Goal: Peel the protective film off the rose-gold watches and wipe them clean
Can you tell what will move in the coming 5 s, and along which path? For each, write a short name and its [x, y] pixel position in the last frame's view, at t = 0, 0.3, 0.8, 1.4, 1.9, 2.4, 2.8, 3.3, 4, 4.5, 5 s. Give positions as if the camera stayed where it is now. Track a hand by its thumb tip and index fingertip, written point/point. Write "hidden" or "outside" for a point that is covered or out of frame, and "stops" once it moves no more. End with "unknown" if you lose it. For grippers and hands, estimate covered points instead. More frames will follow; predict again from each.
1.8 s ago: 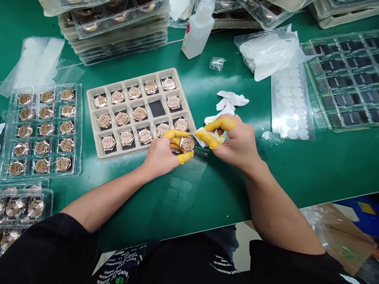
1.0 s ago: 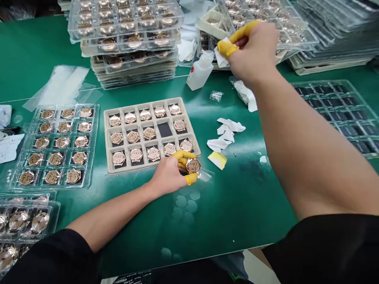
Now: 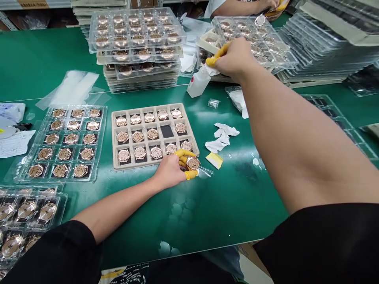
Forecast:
white cleaning wipe: [212, 69] [215, 144] [206, 160] [211, 161] [219, 146] [219, 146] [219, 146] [219, 146] [219, 146] [216, 146] [232, 137]
clear sheet of round protective films: [182, 207] [183, 209] [187, 200] [189, 196] [195, 194] [203, 198] [203, 200] [202, 202] [202, 203] [201, 199] [201, 199]
right hand: [209, 62]/[217, 61] [206, 134]/[215, 136] [198, 159]/[200, 161] [196, 159]/[198, 161] [207, 163]/[206, 156] [210, 162]/[211, 162] [217, 166]/[217, 167] [197, 161]/[199, 162] [196, 159]/[198, 161] [212, 148]/[219, 145] [219, 163]/[222, 156]

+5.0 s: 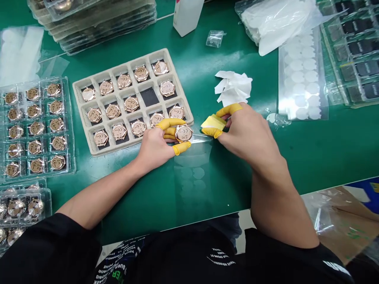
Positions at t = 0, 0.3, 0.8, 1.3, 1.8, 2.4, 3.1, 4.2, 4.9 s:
rose-gold watch case: [184, 133] [183, 133] [181, 136] [183, 133] [178, 97] [147, 98] stops
rose-gold watch case: [131, 104] [131, 104] [131, 104] [131, 104] [131, 104] [131, 104] [169, 112] [185, 136] [185, 136]
small yellow scraper pad: [213, 124] [201, 130] [191, 132] [206, 120] [213, 111] [221, 98] hidden [226, 110] [208, 126]
clear sheet of round protective films: [192, 176] [192, 177] [187, 183] [189, 181] [188, 175] [188, 170] [187, 177] [186, 179] [185, 181]
left hand: [189, 147]/[185, 125] [189, 147]/[185, 125] [186, 151]/[186, 128] [189, 148]/[186, 126] [184, 146]/[189, 124] [183, 145]/[193, 139] [194, 143]/[189, 131] [191, 149]/[188, 126] [191, 149]/[189, 126]
right hand: [217, 130]/[220, 120] [207, 127]/[205, 129] [188, 140]/[187, 136] [201, 122]/[205, 119] [176, 97]/[180, 91] [143, 93]/[145, 89] [157, 116]/[165, 96] [227, 112]/[233, 106] [235, 88]/[244, 79]

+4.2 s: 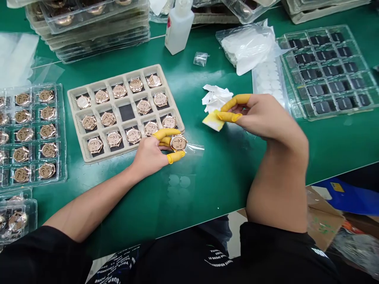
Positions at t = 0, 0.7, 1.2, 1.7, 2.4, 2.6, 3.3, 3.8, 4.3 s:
white cleaning wipe: [218, 101] [218, 101] [227, 97] [216, 98] [218, 112] [229, 109] [199, 133] [191, 137] [189, 142]
small yellow scraper pad: [214, 121] [200, 134] stops
right hand: [215, 122]/[219, 117] [221, 102]/[227, 95] [231, 96]/[240, 87] [216, 104]/[225, 93] [236, 89]/[227, 97] [240, 87]/[227, 96] [180, 136]/[180, 137] [181, 139]/[179, 140] [179, 141]/[177, 141]

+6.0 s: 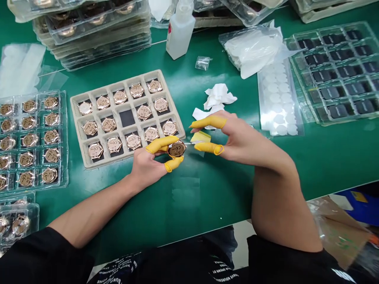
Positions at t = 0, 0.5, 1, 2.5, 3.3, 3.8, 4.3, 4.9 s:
small yellow scraper pad: [201, 139] [201, 139] [201, 139] hidden hidden [202, 138] [202, 131] [194, 131]
clear sheet of round protective films: [186, 187] [186, 187] [185, 185] [183, 193] [181, 193] [182, 193] [181, 193] [179, 190]
right hand: [198, 142]/[192, 128] [189, 147]/[186, 146] [189, 143]/[184, 142] [183, 144]/[184, 144] [179, 143]/[181, 144] [214, 147]/[209, 138] [201, 139]/[208, 141] [194, 144]/[186, 141]

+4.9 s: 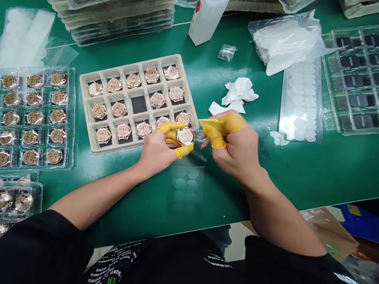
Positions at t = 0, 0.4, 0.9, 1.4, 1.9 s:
small yellow scraper pad: [210, 125] [189, 141] [202, 135] [195, 146] [196, 133]
right hand: [209, 138]/[201, 134] [205, 147]/[189, 151] [212, 135]/[199, 141] [208, 139]/[195, 147] [197, 141]/[197, 140]

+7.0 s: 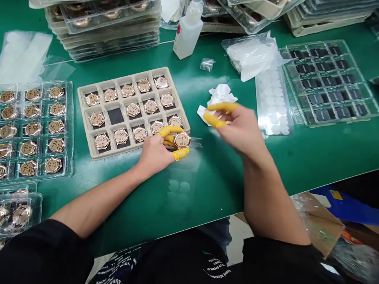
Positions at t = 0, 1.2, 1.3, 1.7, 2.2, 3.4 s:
white cleaning wipe: [204, 114] [195, 140] [192, 134] [193, 140] [202, 118] [202, 118]
clear sheet of round protective films: [179, 185] [180, 186] [180, 185] [182, 186] [189, 182] [191, 186]
right hand: [197, 121]/[201, 114] [180, 138]/[185, 139] [183, 133]/[188, 135] [179, 138]/[184, 138] [195, 137]/[194, 129] [185, 141]/[188, 139]

